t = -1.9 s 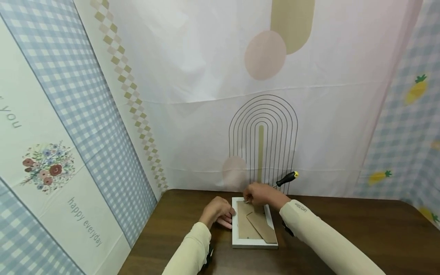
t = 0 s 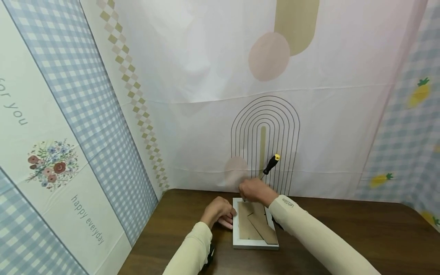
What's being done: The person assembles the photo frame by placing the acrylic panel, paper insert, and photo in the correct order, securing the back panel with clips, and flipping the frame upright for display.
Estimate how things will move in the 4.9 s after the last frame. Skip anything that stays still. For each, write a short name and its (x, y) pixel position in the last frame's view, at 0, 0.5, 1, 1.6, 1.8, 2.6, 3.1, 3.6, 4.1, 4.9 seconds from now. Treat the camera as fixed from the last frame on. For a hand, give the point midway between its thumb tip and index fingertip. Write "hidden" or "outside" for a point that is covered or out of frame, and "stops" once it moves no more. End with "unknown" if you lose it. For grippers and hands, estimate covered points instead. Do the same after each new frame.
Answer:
black and yellow screwdriver: (263, 176) (260, 175) (258, 180) (259, 190) (260, 194) (261, 205) (261, 211) (261, 215) (261, 215) (277, 201)
right hand: (248, 195) (245, 194) (243, 195) (241, 200) (242, 202) (241, 203) (241, 206) (243, 209) (241, 210) (251, 202)

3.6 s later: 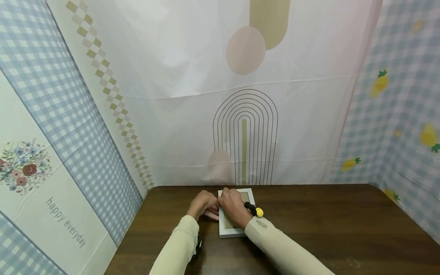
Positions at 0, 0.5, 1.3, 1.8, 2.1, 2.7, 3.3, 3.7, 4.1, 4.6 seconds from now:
black and yellow screwdriver: (245, 205) (246, 205) (261, 190) (264, 191) stops
right hand: (228, 201) (227, 201) (236, 193) (236, 193) (237, 193) (236, 195) (238, 195) stops

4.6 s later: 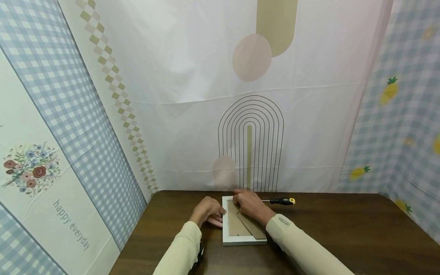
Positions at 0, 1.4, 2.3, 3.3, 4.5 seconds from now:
right hand: (243, 204) (241, 203) (244, 212) (240, 220) (239, 219)

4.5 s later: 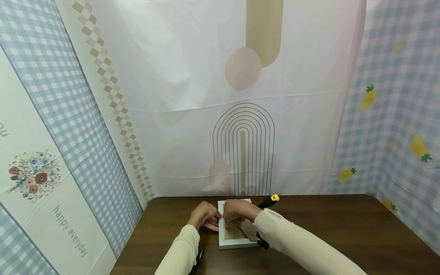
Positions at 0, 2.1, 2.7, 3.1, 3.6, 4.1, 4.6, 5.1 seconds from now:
black and yellow screwdriver: (257, 208) hidden (240, 207) (245, 207) (252, 208) (256, 209) (261, 214) (263, 217)

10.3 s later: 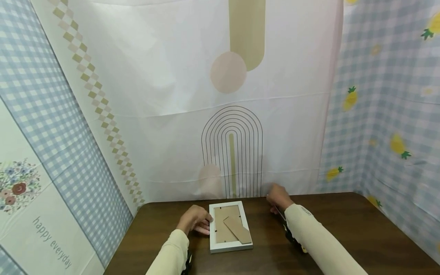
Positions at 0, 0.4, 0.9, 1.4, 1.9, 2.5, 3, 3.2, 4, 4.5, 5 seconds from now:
left hand: (213, 220) (213, 219) (213, 218) (213, 218) (211, 217) (206, 223) (214, 227) (216, 229) (218, 247) (216, 245) (216, 241)
right hand: (274, 200) (278, 200) (278, 200) (278, 203) (279, 202) (273, 203) (258, 200) (251, 201) (238, 201) stops

